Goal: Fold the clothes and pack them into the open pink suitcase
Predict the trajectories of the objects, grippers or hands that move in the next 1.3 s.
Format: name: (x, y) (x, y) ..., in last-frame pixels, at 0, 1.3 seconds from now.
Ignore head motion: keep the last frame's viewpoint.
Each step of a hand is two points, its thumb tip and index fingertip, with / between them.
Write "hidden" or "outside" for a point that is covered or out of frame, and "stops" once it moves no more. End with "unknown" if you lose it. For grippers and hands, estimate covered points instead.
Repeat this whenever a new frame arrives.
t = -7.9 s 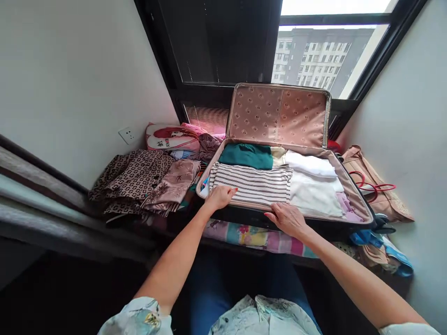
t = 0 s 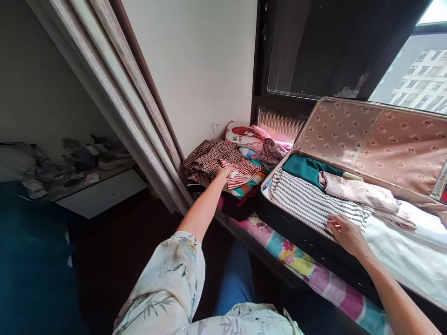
red and white striped garment: (240, 173) (372, 214)
left hand: (233, 168)/(229, 166) (325, 179)/(329, 175)
right hand: (328, 222)/(325, 220) (431, 235)/(416, 219)

